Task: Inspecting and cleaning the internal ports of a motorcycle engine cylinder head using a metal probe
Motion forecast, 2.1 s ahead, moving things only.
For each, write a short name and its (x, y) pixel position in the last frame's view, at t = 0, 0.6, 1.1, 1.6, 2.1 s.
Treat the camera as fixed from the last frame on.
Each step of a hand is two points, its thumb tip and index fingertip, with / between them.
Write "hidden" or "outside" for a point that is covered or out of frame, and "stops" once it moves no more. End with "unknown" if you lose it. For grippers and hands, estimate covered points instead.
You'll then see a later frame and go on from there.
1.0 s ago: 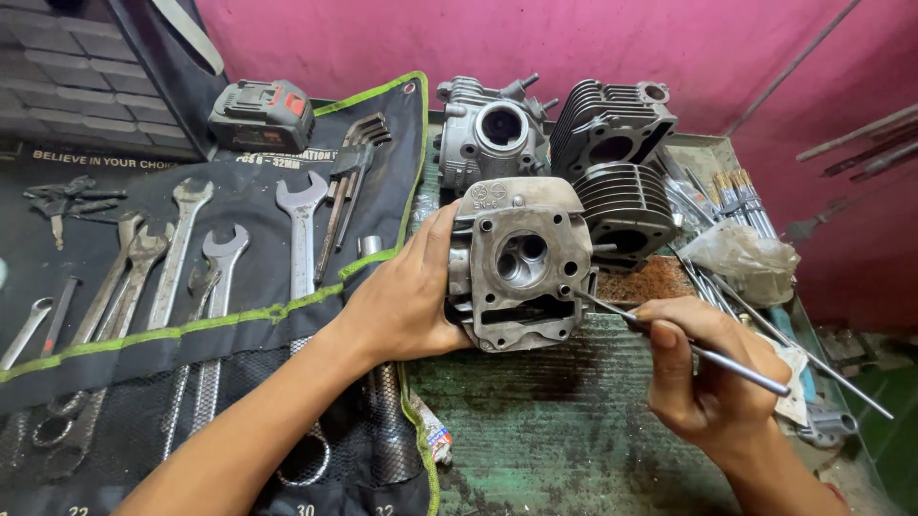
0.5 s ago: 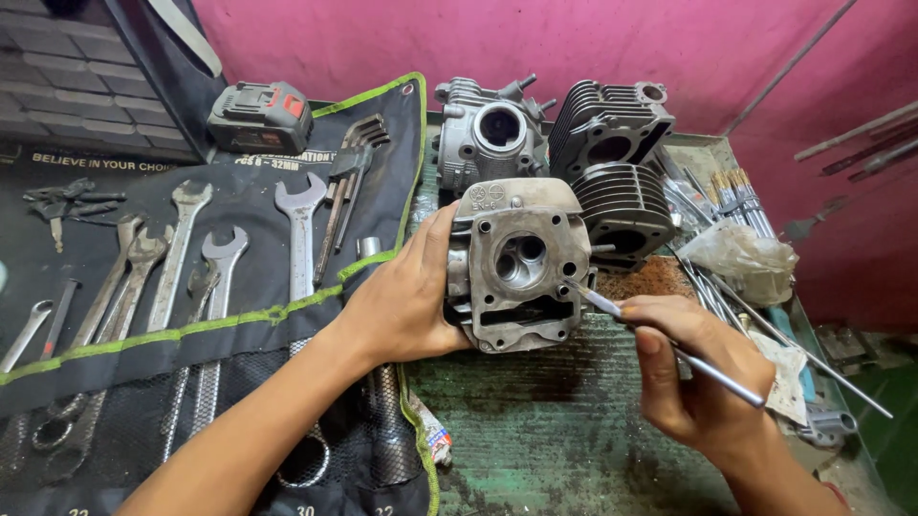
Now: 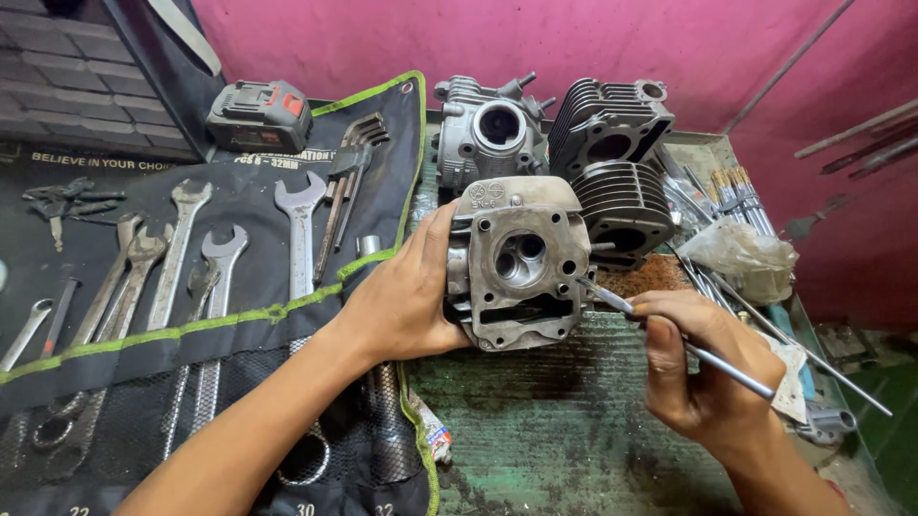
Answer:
right hand: (655, 325)/(644, 307) (652, 334)/(639, 323) (641, 335)/(630, 331) (637, 334)/(626, 316) (649, 339)/(633, 325)

